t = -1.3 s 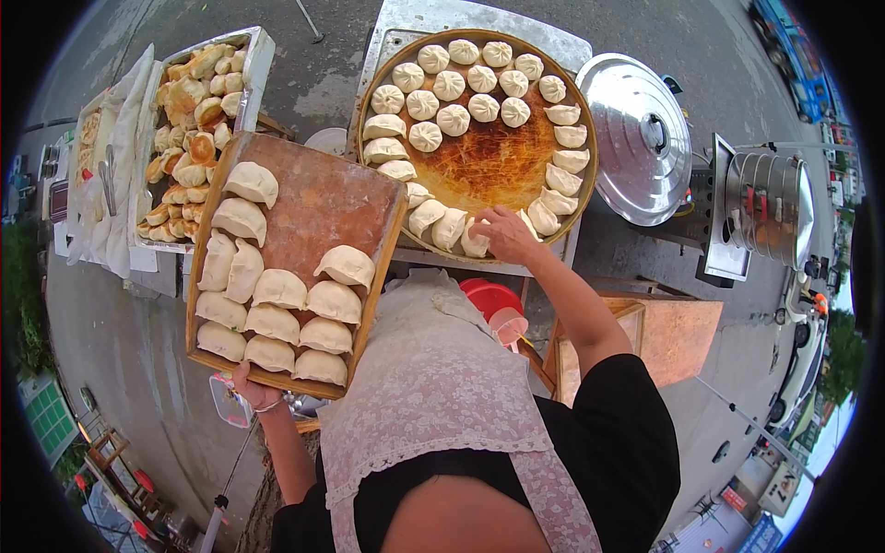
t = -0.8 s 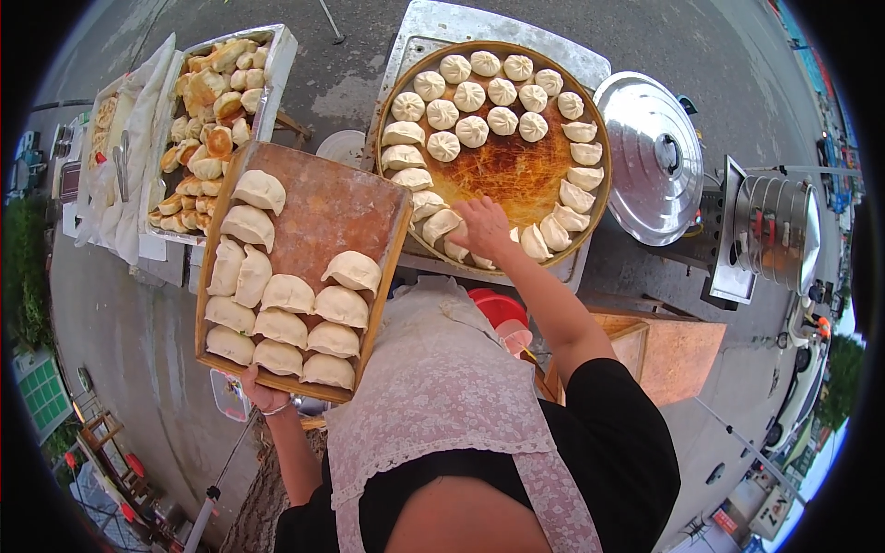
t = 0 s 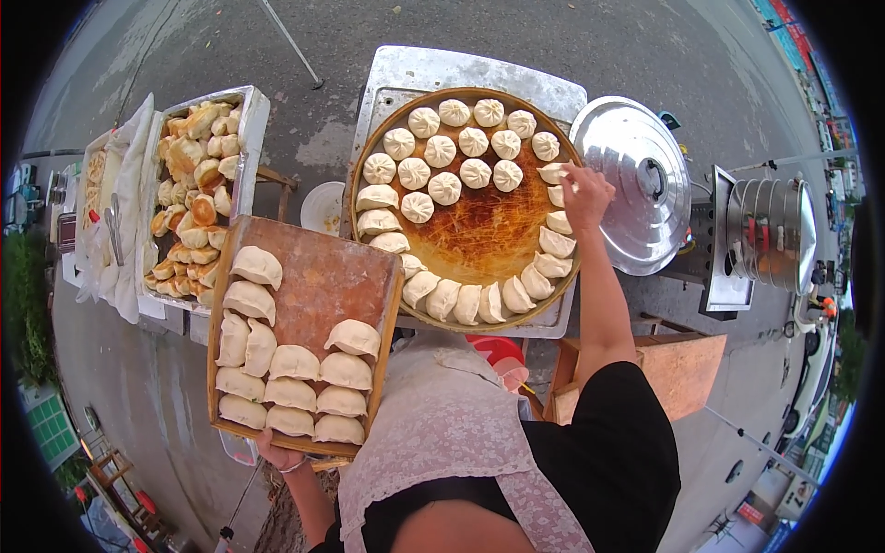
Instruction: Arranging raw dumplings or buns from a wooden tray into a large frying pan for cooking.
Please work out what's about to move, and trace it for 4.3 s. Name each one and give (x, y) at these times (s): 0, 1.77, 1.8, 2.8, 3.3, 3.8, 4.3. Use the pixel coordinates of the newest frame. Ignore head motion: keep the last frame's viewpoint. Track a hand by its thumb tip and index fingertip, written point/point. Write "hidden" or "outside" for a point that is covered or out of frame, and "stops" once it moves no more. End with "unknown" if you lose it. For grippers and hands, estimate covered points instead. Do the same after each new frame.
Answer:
wooden tray: (306, 333) (309, 341) (309, 341) (303, 340) (302, 316) stops
raw crescent dumpling: (257, 267) (257, 267) (257, 267) (257, 267) (315, 230) (538, 221) (543, 210)
left hand: (268, 433)/(262, 402) (277, 443)/(270, 413) (276, 443)/(269, 413) (280, 432)/(272, 400) (247, 412)/(246, 372) stops
right hand: (559, 186)/(562, 170) (506, 167)/(508, 154) (502, 165)/(503, 153) (395, 203)/(391, 185) (323, 221)/(317, 199) (533, 220)/(545, 215) (549, 210)/(567, 199)

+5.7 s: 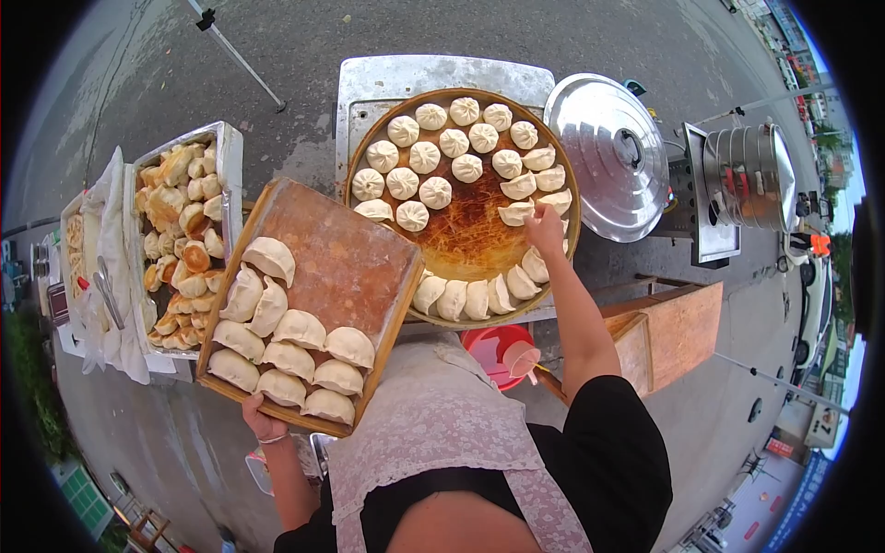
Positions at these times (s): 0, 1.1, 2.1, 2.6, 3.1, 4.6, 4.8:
wooden tray: (311, 306) (304, 307) (308, 304) (295, 309) (304, 333) (269, 359) (264, 365)
raw crescent dumpling: (350, 346) (347, 355) (509, 236) (493, 231) stops
raw crescent dumpling: (270, 259) (270, 259) (270, 259) (270, 259) (307, 256) (474, 246) (474, 246)
raw crescent dumpling: (339, 377) (339, 377) (339, 377) (339, 377) (339, 377) (324, 387) (315, 389)
left hand: (257, 397)/(256, 366) (257, 396)/(256, 364) (256, 397)/(253, 366) (264, 394)/(263, 368) (274, 406)/(276, 382) (278, 436)/(266, 408) (278, 434)/(266, 408)
right hand: (529, 219)/(535, 209) (360, 353)/(346, 342) (517, 244)/(524, 225) (414, 233)/(412, 210) (296, 257)/(290, 235) (327, 395)/(307, 377) (322, 401)/(308, 388)

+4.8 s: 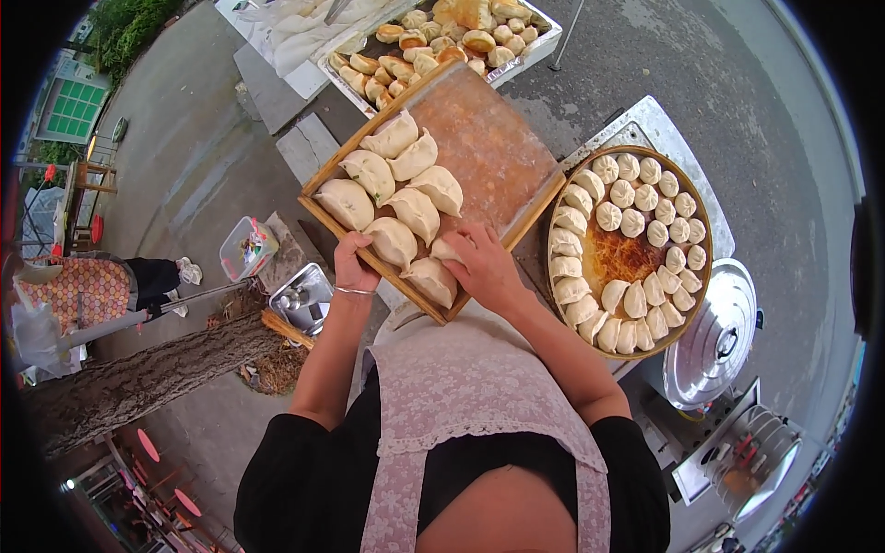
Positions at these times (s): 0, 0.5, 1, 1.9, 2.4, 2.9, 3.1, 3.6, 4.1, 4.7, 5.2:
wooden tray: (431, 187) (416, 189) (420, 213) (414, 208) (406, 214) (398, 216) (403, 215) (404, 215) (405, 212) (409, 211) (423, 213)
raw crescent dumpling: (635, 300) (635, 300) (635, 300) (635, 300) (635, 300) (635, 300) (635, 300) (635, 300) (651, 290) stops
raw crescent dumpling: (448, 249) (605, 241) (594, 287) (591, 281) (591, 281) (591, 281) (591, 281) (591, 281) (591, 281) (602, 283) (608, 286)
left hand: (367, 240)/(378, 213) (331, 251)/(338, 230) (343, 279)/(346, 248) (334, 273)/(340, 246) (334, 286)/(339, 259) (331, 297)/(334, 270) (333, 292)/(336, 265) (331, 286)/(336, 260) (334, 283)/(339, 257) (337, 281)/(341, 255) (357, 281)/(360, 250)
right hand: (453, 263)/(455, 241) (605, 254)/(611, 225) (606, 288)/(596, 282) (647, 300)/(659, 291) (671, 272)/(684, 263) (664, 283)/(671, 273) (665, 285)/(673, 275) (655, 294)/(665, 290) (632, 301)/(647, 291) (612, 296)/(613, 277) (596, 245)/(592, 227)

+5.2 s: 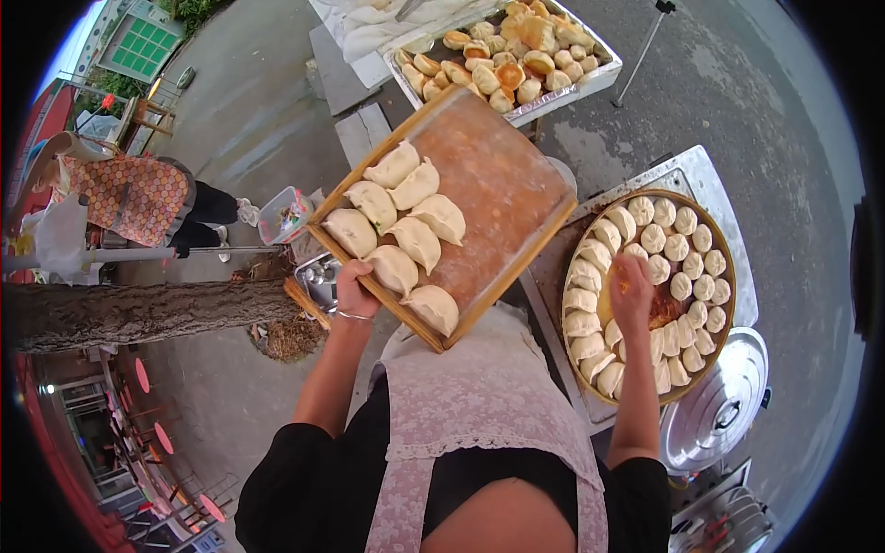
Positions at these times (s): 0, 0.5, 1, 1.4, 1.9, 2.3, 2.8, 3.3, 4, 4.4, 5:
wooden tray: (442, 214) (459, 212) (471, 220) (478, 225) (459, 223) (446, 227) (458, 199) (466, 198) (462, 207) (501, 197) (503, 196)
raw crescent dumpling: (441, 217) (460, 215) (482, 226) (499, 228) (625, 276) (605, 305) (613, 306) stops
raw crescent dumpling: (433, 308) (433, 308) (433, 308) (433, 308) (433, 308) (433, 308) (433, 308) (548, 281) (609, 277) (616, 281) (616, 281)
raw crescent dumpling: (418, 242) (418, 242) (418, 242) (418, 242) (418, 242) (418, 242) (418, 242) (418, 242) (418, 242) (418, 242) (631, 274)
left hand: (366, 266)/(377, 238) (385, 260)/(399, 239) (395, 257)/(408, 233) (395, 257)/(414, 240) (369, 263)/(384, 242) (358, 271)/(368, 245) (392, 242)/(406, 217) (384, 241)/(395, 218) (388, 251)/(398, 228) (421, 242)/(439, 220) (404, 233)/(423, 220)
right hand: (610, 278)/(609, 259) (471, 231)/(480, 208) (502, 243)/(502, 218) (519, 251)/(512, 219) (625, 278)/(630, 256) (617, 311)/(604, 299) (487, 296)/(490, 265) (554, 288)/(554, 255) (617, 285)/(621, 261) (506, 219)/(512, 195) (621, 283)/(634, 257)

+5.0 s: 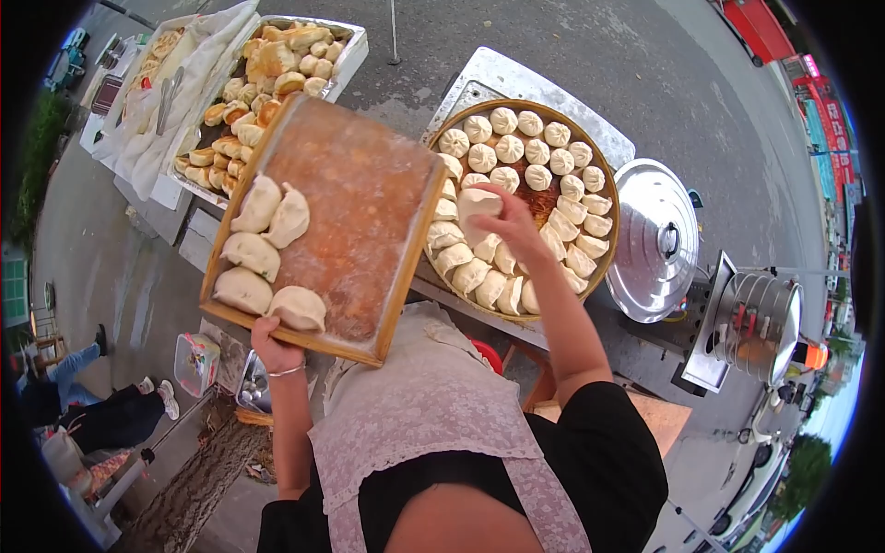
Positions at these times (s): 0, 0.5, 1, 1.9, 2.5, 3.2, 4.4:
wooden tray: (326, 227) (312, 246) (317, 238) (320, 229) (332, 218) (310, 248) (317, 250)
raw crescent dumpling: (477, 212) (536, 199) stops
raw crescent dumpling: (297, 308) (297, 308) (297, 308) (297, 308) (366, 260) (517, 215) (515, 215)
left hand: (271, 319)/(279, 295) (267, 338)/(269, 313) (266, 334)/(271, 311) (282, 308)/(287, 290) (271, 288)/(280, 269) (253, 329)/(259, 307) (259, 329)/(264, 307)
right hand: (478, 222)/(476, 192) (541, 204)/(541, 189) (548, 208)/(548, 212) (478, 207)/(477, 195) (378, 258)/(369, 234) (530, 218)/(516, 219) (531, 181)/(539, 169)

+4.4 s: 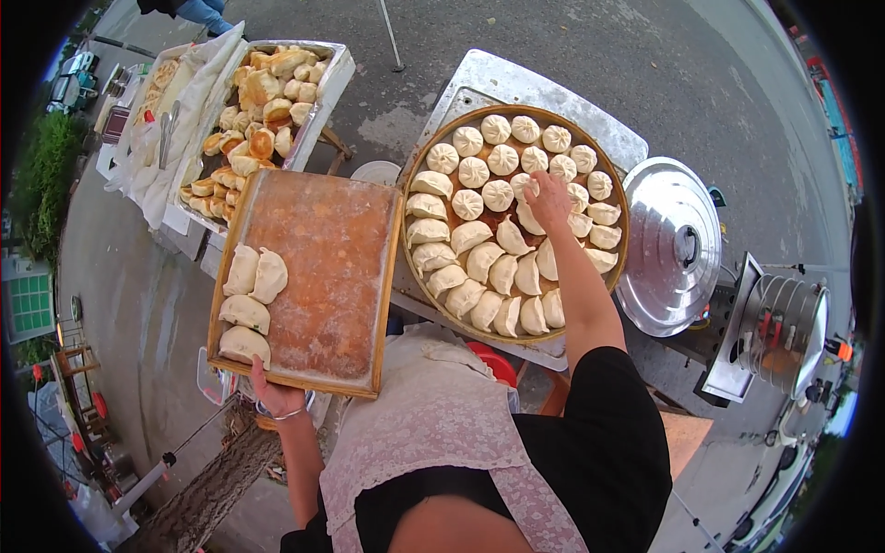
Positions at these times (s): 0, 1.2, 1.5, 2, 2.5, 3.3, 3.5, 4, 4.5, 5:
wooden tray: (306, 281) (304, 283) (301, 281) (300, 288) (301, 288) (266, 304) (256, 314) (257, 304) (261, 315) (282, 295)
raw crescent dumpling: (270, 275) (270, 275) (270, 275) (270, 275) (270, 275) (229, 310) (226, 314) (255, 284) (278, 289) (320, 244)
right hand: (529, 191)/(537, 178) (533, 217)/(542, 208) (495, 198)/(499, 182) (501, 198)/(503, 183) (498, 187)/(501, 170) (265, 292)/(230, 292) (257, 291)/(226, 295) (284, 261)/(254, 262) (311, 270)/(267, 275) (333, 243)/(321, 220)

